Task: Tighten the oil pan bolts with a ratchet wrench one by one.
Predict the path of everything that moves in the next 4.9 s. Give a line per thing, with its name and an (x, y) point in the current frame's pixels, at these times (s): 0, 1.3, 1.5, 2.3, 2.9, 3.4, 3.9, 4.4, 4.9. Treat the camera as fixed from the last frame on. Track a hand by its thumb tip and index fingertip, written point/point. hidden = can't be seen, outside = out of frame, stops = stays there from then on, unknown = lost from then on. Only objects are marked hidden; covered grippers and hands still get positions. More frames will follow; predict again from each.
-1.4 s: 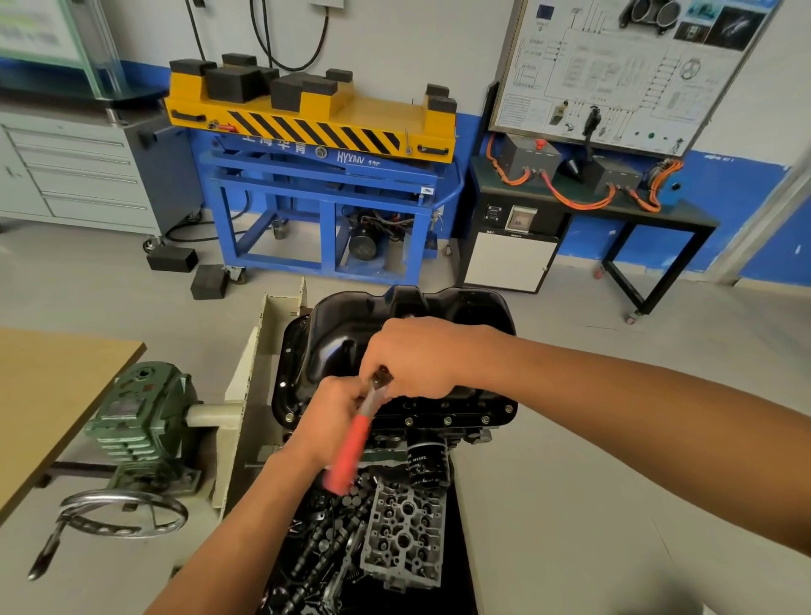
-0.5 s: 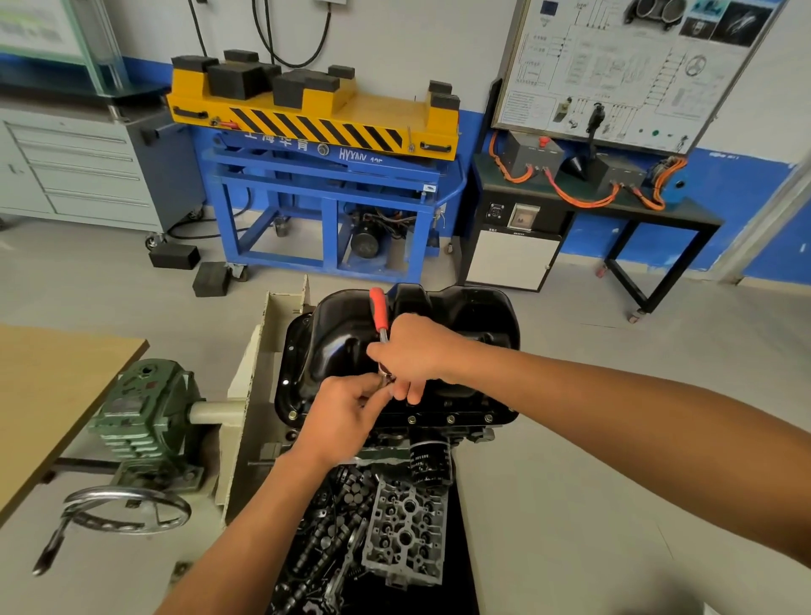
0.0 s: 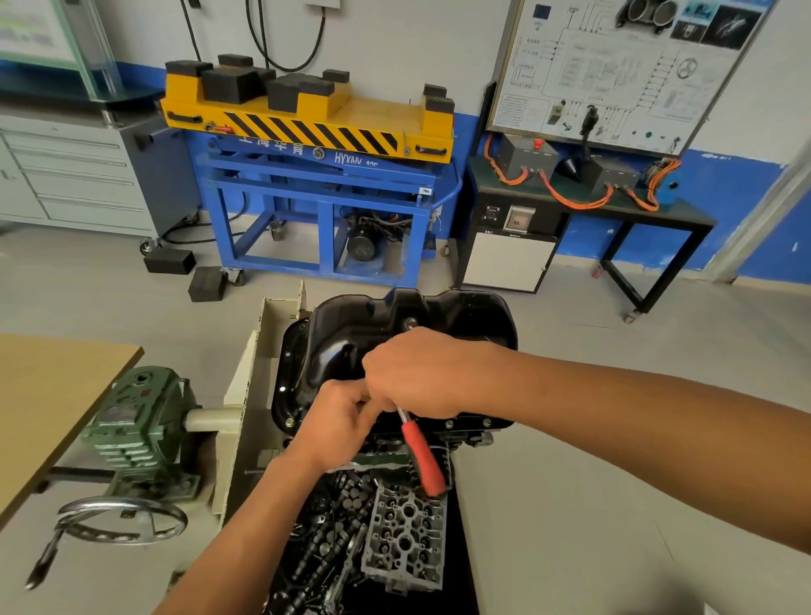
red-handled ratchet wrench: (412, 434) (401, 436) (334, 411) (337, 414) (357, 436) (333, 426) (335, 430) (323, 422) (267, 386)
left hand: (394, 386)/(395, 412) (389, 388)/(379, 420) (391, 392)/(372, 420) (391, 392)/(376, 413) (396, 394)/(375, 410) unknown
right hand: (408, 379)/(408, 390) (408, 378)/(405, 398) (365, 395)/(381, 397) (379, 396)/(387, 402) (363, 417)/(363, 403) (345, 401)/(374, 382) (353, 407)/(377, 383) (341, 403)/(372, 383) (288, 384)/(330, 373)

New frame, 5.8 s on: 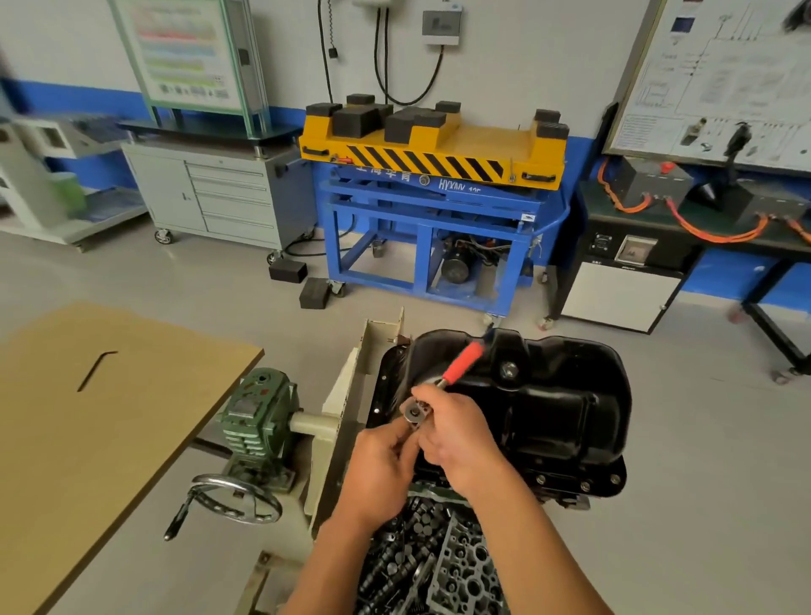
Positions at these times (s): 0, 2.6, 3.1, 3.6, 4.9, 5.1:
red-handled ratchet wrench: (446, 379) (462, 389) (424, 382) (389, 376) (417, 413) (414, 361)
left hand: (419, 427)/(423, 447) (431, 426)/(441, 433) unknown
right hand: (411, 390)/(406, 410) (428, 374)/(414, 375) unknown

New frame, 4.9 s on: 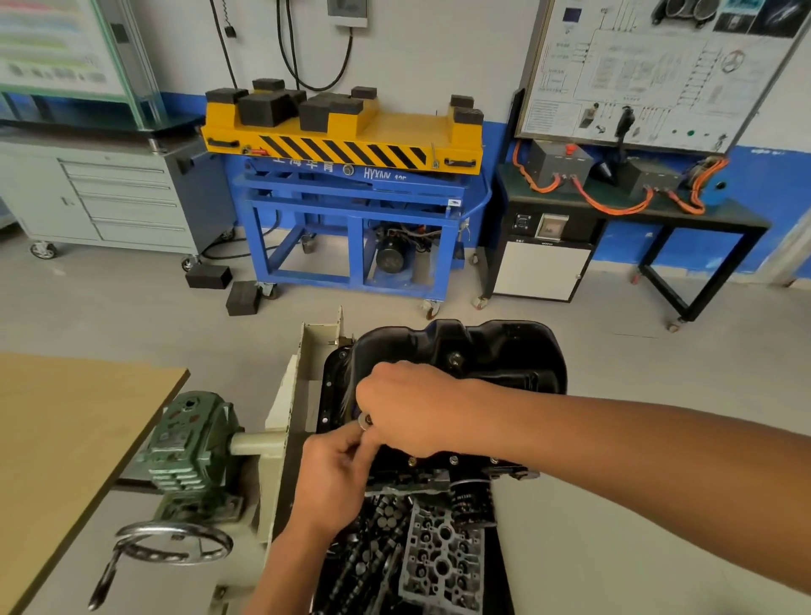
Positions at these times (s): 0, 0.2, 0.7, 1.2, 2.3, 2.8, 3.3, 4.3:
red-handled ratchet wrench: (367, 421) (358, 367) (363, 418) (367, 415) (363, 418) (404, 382) (353, 362) (373, 414)
left hand: (380, 425)/(378, 456) (382, 425)/(387, 450) (380, 424)/(388, 438) (383, 419)/(389, 445) (380, 421)/(389, 422) (382, 422)/(387, 440) (382, 421)/(380, 443) (387, 422)/(376, 445)
right hand: (368, 429)/(389, 420) (383, 413)/(382, 423) (357, 423)/(390, 417) (371, 419)/(390, 406) (373, 414)/(383, 411) (382, 401)/(383, 400) (375, 413)/(377, 408) (382, 421)/(397, 407)

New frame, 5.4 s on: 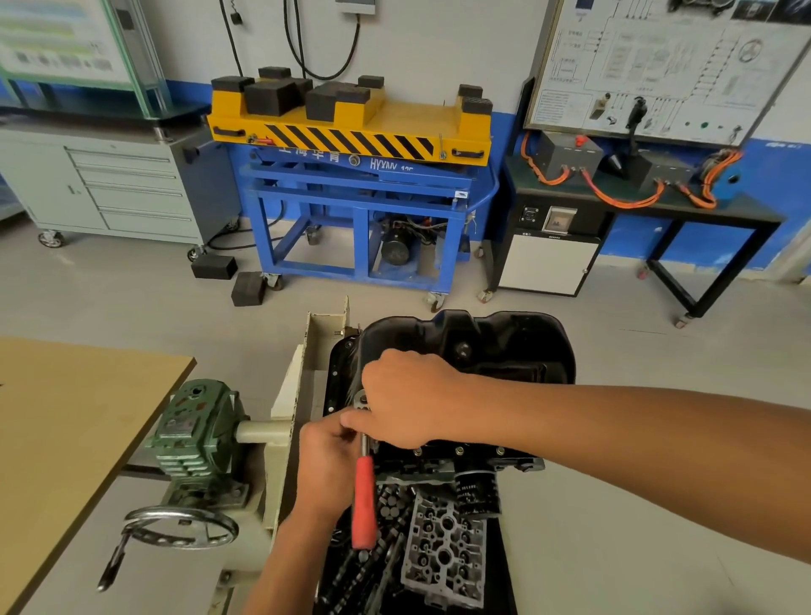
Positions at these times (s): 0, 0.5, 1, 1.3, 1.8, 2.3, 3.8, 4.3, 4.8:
red-handled ratchet wrench: (365, 469) (375, 408) (355, 355) (421, 449) (414, 451) (335, 367) (325, 374) (371, 487) (395, 340)
left hand: (370, 427)/(376, 442) (389, 411)/(390, 422) (383, 417)/(384, 434) (383, 414)/(383, 438) (382, 414)/(392, 433) (378, 421)/(379, 436) (369, 422)/(367, 444) (369, 437)/(369, 455) (384, 419)/(391, 437)
right hand: (340, 412)/(387, 411) (389, 392)/(388, 390) (384, 394)/(386, 398) (359, 415)/(386, 403) (360, 419)/(387, 400) (375, 397)/(376, 405) (367, 407)/(363, 410) (340, 427)/(379, 424) (384, 397)/(376, 404)

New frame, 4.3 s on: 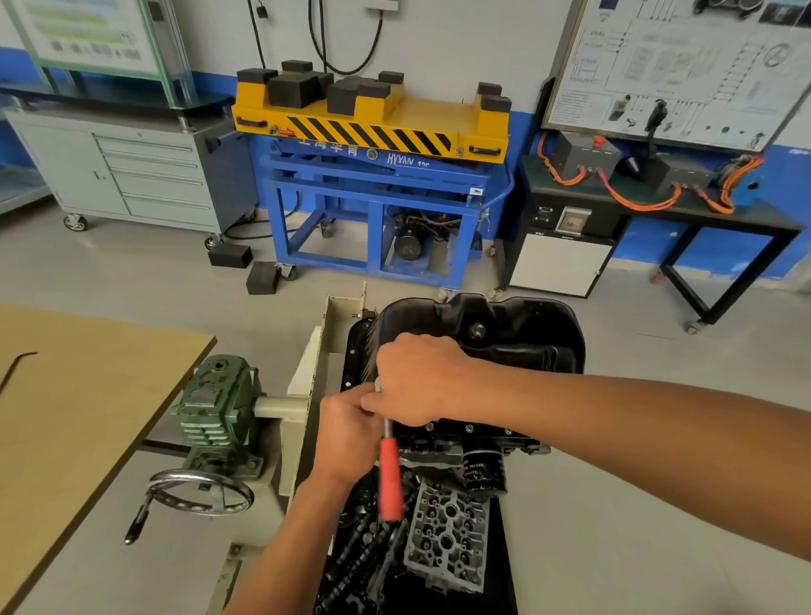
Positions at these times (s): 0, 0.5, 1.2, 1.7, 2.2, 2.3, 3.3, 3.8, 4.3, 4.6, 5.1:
red-handled ratchet wrench: (389, 449) (416, 315) (472, 334) (417, 422) (391, 318) (368, 338) (399, 372) (401, 374) (375, 363) (367, 356) (420, 435)
left hand: (386, 407)/(387, 422) (402, 389)/(408, 406) (399, 385)/(409, 392) (399, 383)/(395, 409) (394, 388)/(384, 415) (398, 388)/(391, 411) (410, 383)/(401, 404) (408, 389)/(400, 407) (377, 379)/(373, 393) (367, 374)/(375, 389) (368, 380)/(377, 366)
right hand: (363, 392)/(400, 389) (403, 367)/(398, 370) (399, 374)/(398, 373) (383, 377)/(394, 364) (394, 370)/(398, 375) (394, 373)/(392, 374) (395, 385)/(404, 361) (390, 392)/(408, 366) (363, 373)/(390, 362) (352, 364)/(385, 364) (352, 355)/(381, 359)

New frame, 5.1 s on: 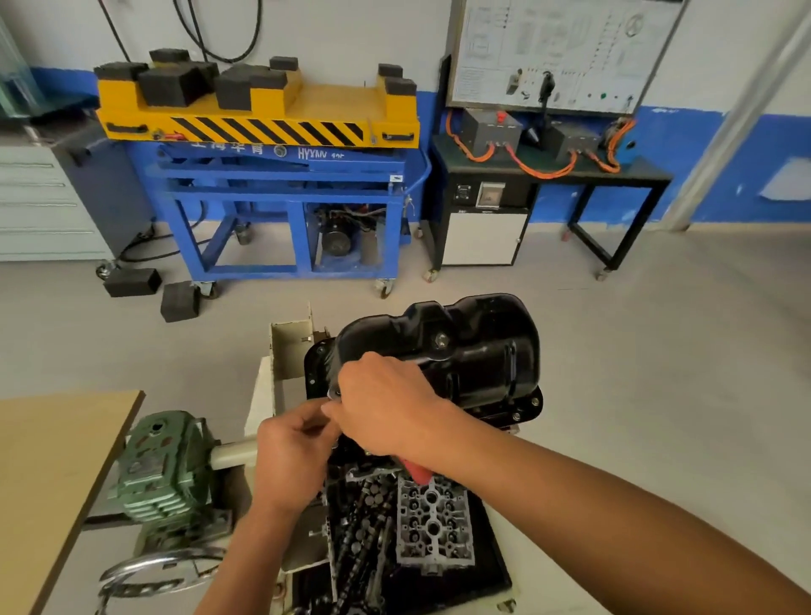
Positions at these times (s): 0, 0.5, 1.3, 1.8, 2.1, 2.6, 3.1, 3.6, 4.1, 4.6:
red-handled ratchet wrench: (408, 464) (376, 344) (316, 485) (352, 381) (306, 362) (325, 484) (335, 344) (316, 409) (321, 408) (308, 364)
left hand: (341, 416)/(348, 401) (331, 429)/(339, 438) (336, 430)/(338, 446) (334, 423)/(336, 435) (332, 423)/(333, 431) (335, 423)/(323, 453) (336, 413)/(333, 432) (337, 418)/(344, 419) (335, 415)/(328, 441) (333, 419)/(327, 438)
right hand: (321, 399)/(355, 399) (331, 396)/(328, 402) (295, 419)/(351, 436) (335, 399)/(324, 400) (321, 408)/(317, 409) (293, 425)/(342, 411) (341, 398)/(334, 400) (335, 400)/(335, 403) (324, 411)/(336, 402) (328, 410)/(322, 408)

